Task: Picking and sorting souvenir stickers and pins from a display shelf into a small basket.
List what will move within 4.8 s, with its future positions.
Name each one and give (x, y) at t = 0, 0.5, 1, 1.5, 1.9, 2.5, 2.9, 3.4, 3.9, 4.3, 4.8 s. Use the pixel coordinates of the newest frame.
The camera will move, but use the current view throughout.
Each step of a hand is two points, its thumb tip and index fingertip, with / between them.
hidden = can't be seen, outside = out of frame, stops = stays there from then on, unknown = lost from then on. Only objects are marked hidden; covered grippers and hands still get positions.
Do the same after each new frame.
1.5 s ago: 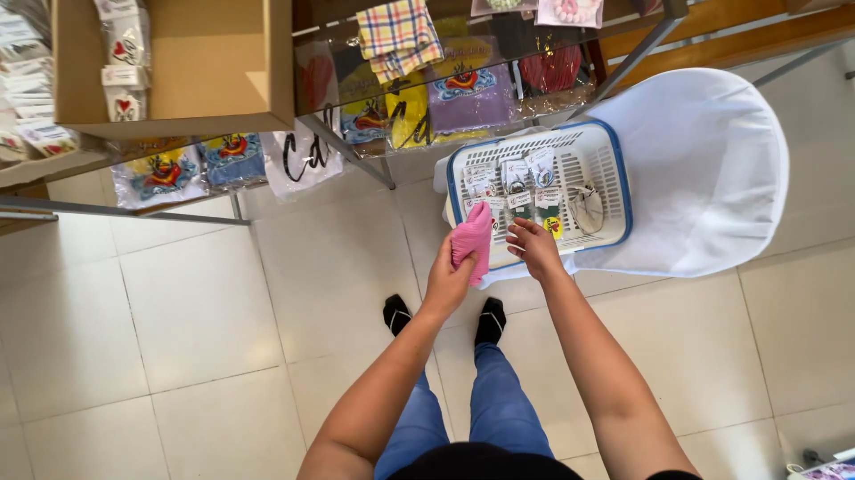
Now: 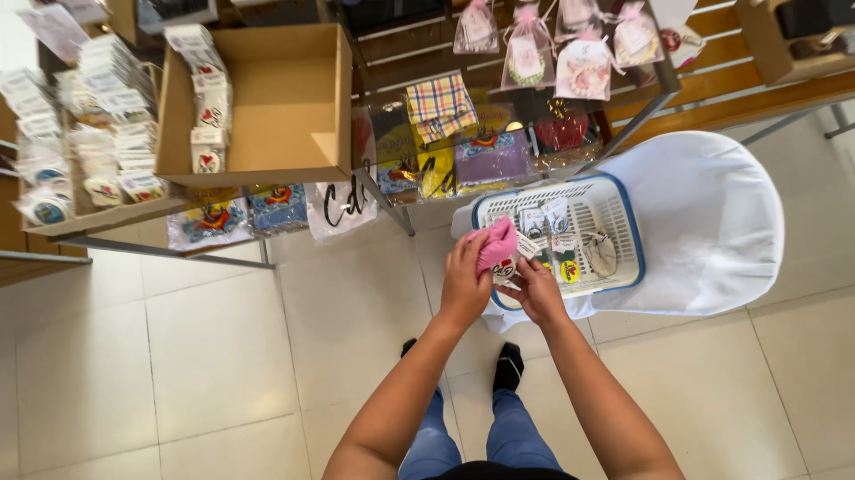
pink cloth: (496, 245) (408, 299) (303, 302) (289, 289) (273, 228) (185, 145) (83, 94) (67, 90) (40, 95) (79, 102) (88, 105)
I love CdO keychain packet: (514, 260) (464, 271) (385, 300) (335, 267) (258, 193) (248, 135) (195, 114) (204, 113) (221, 122) (212, 123) (215, 115)
left hand: (487, 270)/(489, 236) (394, 324)/(408, 297) (291, 321)/(296, 296) (294, 299)/(291, 272) (275, 224)/(271, 199) (186, 154)/(175, 131) (82, 109)/(73, 87) (63, 102)/(58, 77) (43, 108)/(35, 82) (76, 114)/(76, 91) (87, 120)/(86, 93)
right hand: (521, 259)/(516, 252) (482, 269)/(473, 267) (404, 294)/(396, 288) (346, 252)/(344, 254) (264, 176)/(266, 174) (255, 129)/(258, 127) (206, 107)/(207, 102) (209, 115)/(224, 104) (231, 121)/(241, 112) (222, 126)/(237, 108) (218, 134)/(221, 122)

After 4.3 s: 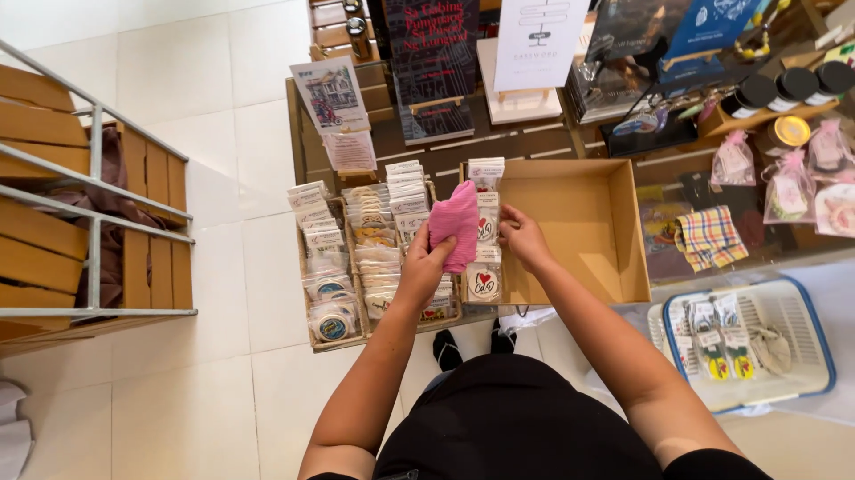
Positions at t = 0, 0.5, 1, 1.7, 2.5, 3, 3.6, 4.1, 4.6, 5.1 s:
pink cloth: (454, 225) (485, 235) (654, 299) (780, 403) (787, 395) (739, 357) (743, 360) (751, 374) (775, 378) outside
I love CdO keychain packet: (486, 221) (497, 218) (508, 214) stops
I love CdO keychain packet: hidden hidden hidden hidden (705, 339) (705, 339) (702, 331) (711, 340) (757, 350) outside
left hand: (455, 239)/(447, 213) (487, 251)/(478, 222) (651, 315)/(644, 292) (801, 432)/(769, 388) (806, 413)/(774, 383) (759, 368)/(727, 349) (761, 372)/(727, 352) (760, 388)/(742, 366) (783, 394)/(765, 370) outside
right hand: (500, 226)/(505, 206) (549, 248)/(544, 234) (678, 288)/(664, 269) (805, 400)/(789, 377) (802, 387)/(793, 374) (698, 350)/(696, 343) (694, 342)/(697, 339) (691, 347)/(712, 350) (734, 355)/(731, 350) outside/(834, 357)

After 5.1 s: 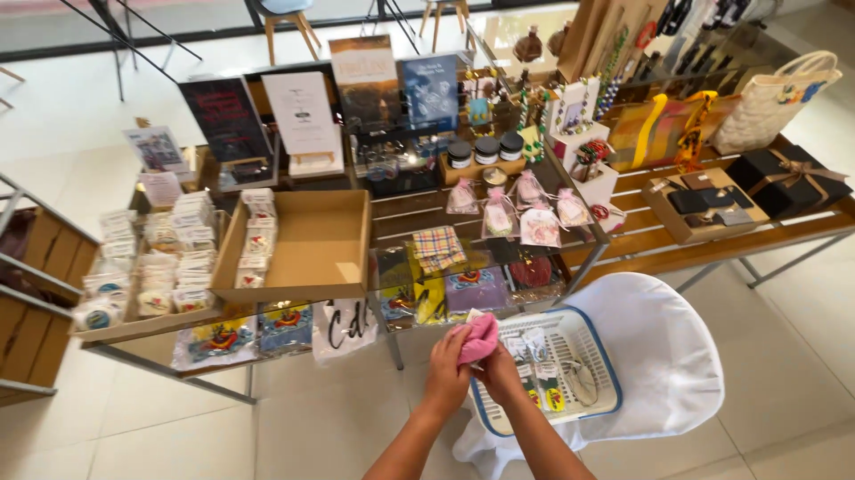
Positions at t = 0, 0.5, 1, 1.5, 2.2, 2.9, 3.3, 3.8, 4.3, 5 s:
pink cloth: (478, 339) (331, 347) (251, 332) (293, 288) (260, 251) (175, 238) (158, 246) (169, 253) (227, 280) (407, 358)
I love CdO keychain packet: (476, 320) (370, 356) (342, 319) (321, 267) (300, 250) (263, 281) (260, 309) (252, 308) (263, 279) (263, 279)
left hand: (466, 361)/(470, 328) (321, 375)/(322, 336) (249, 347)/(244, 318) (296, 294)/(291, 274) (264, 268)/(257, 244) (166, 255)/(169, 232) (151, 264)/(152, 239) (160, 275)/(163, 246) (220, 301)/(224, 270) (394, 385)/(402, 338)
right hand: (484, 340)/(472, 336) (385, 343)/(372, 343) (349, 316)/(347, 317) (326, 266)/(327, 265) (297, 252)/(303, 246) (256, 285)/(269, 277) (255, 311)/(271, 301) (253, 300)/(264, 303) (273, 307)/(279, 305) (434, 375)/(437, 361)

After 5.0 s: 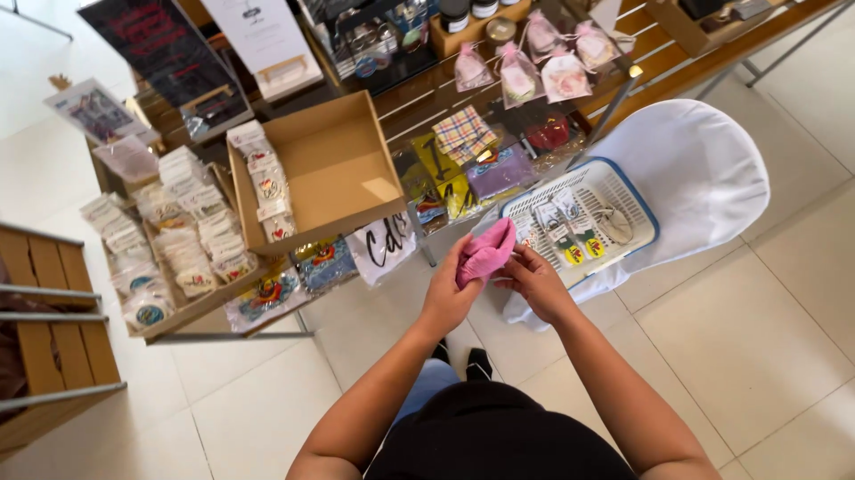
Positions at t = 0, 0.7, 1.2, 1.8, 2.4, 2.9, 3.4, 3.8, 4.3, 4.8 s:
pink cloth: (486, 252) (501, 237) (541, 212) (543, 217) (521, 229) (518, 228) (523, 229) (545, 231) (510, 230) (366, 243)
I love CdO keychain packet: hidden hidden hidden (529, 227) (529, 227) (519, 222) (538, 214) (587, 216) (556, 211) (416, 208)
I love CdO keychain packet: hidden hidden hidden hidden hidden hidden (533, 223) (572, 226) (529, 213) (414, 204)
I love CdO keychain packet: hidden hidden hidden hidden hidden hidden (530, 223) (566, 227) (523, 215) (408, 205)
left hand: (483, 280)/(473, 234) (507, 258)/(499, 226) (541, 233)/(534, 201) (558, 228)/(533, 214) (532, 234)/(512, 226) (525, 239)/(508, 225) (532, 241)/(514, 224) (554, 248)/(533, 226) (523, 254)/(497, 222) (379, 262)/(354, 233)
right hand: (505, 259)/(501, 245) (512, 259)/(514, 238) (592, 221)/(583, 212) (574, 225)/(568, 222) (522, 246)/(528, 239) (514, 242)/(525, 229) (532, 232)/(540, 230) (575, 241)/(572, 232) (540, 228)/(533, 216) (422, 217)/(421, 203)

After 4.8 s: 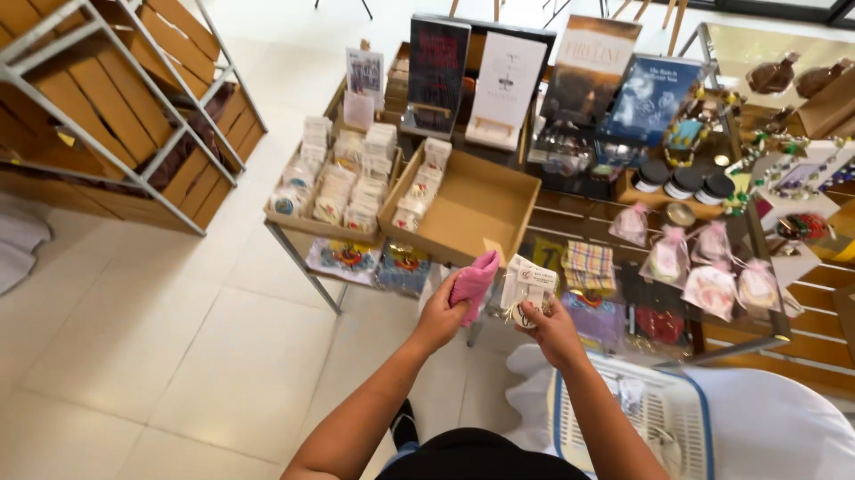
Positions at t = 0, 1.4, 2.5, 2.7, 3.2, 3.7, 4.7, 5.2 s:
pink cloth: (474, 284) (444, 186) (446, 184) (438, 195) (437, 170) (437, 207) (413, 191) (369, 161)
I love CdO keychain packet: (530, 292) (474, 218) (447, 168) (457, 184) (450, 171) (442, 175) (432, 165) (427, 175)
I love CdO keychain packet: (526, 289) (474, 235) hidden hidden hidden hidden hidden (460, 211)
I love CdO keychain packet: (521, 287) (469, 233) hidden hidden hidden hidden hidden hidden
left hand: (471, 304)/(472, 270) (444, 200)/(443, 179) (426, 193)/(448, 176) (418, 200)/(438, 192) (436, 177)/(436, 159) (437, 207)/(444, 185) (402, 195)/(401, 183) (362, 169)/(361, 154)
right hand: (524, 303)/(531, 294) (489, 241)/(485, 233) (466, 196)/(460, 189) (479, 201)/(474, 197) (466, 184)/(463, 188) (465, 187)/(463, 189) (452, 181)/(455, 184) (445, 186)/(452, 186)

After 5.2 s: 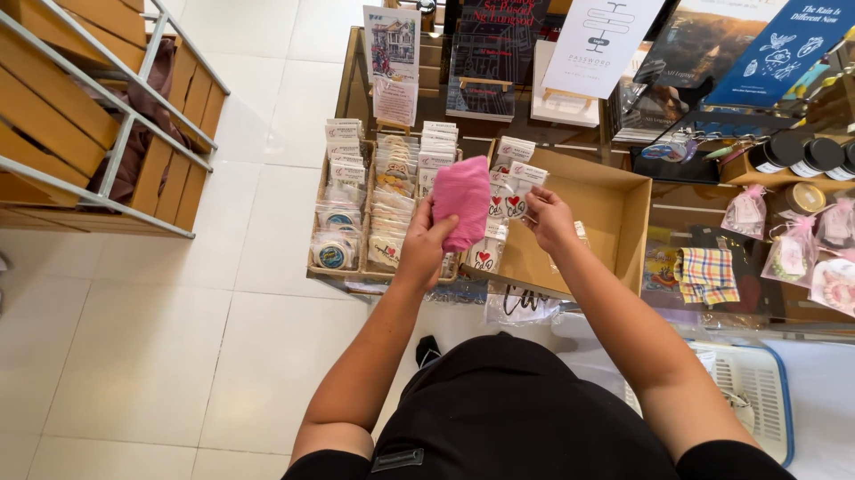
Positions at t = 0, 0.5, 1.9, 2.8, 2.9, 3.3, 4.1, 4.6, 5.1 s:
pink cloth: (461, 201) (461, 219) (620, 240) (551, 235) (546, 228) (510, 237) (524, 213) (505, 188) (521, 196)
I love CdO keychain packet: (521, 192) (506, 202) (501, 187) (501, 187) (501, 187) (501, 187) (501, 187) hidden hidden
I love CdO keychain packet: (578, 235) (578, 235) (602, 215) (601, 234) (582, 241) (558, 232) (552, 212) (515, 225) (492, 245)
left hand: (457, 218)/(443, 188) (456, 233)/(445, 203) (608, 266)/(627, 237) (552, 245)/(534, 221) (553, 238)/(533, 213) (502, 240)/(498, 220) (496, 230)/(523, 204) (477, 204)/(506, 179) (490, 209)/(518, 186)
right hand: (529, 191)/(535, 188) (513, 208)/(527, 197) (596, 235)/(588, 225) (602, 229)/(594, 227) (588, 234)/(578, 228) (561, 222)/(562, 225) (555, 219)/(554, 212) (520, 222)/(523, 218) (506, 242)/(507, 230)

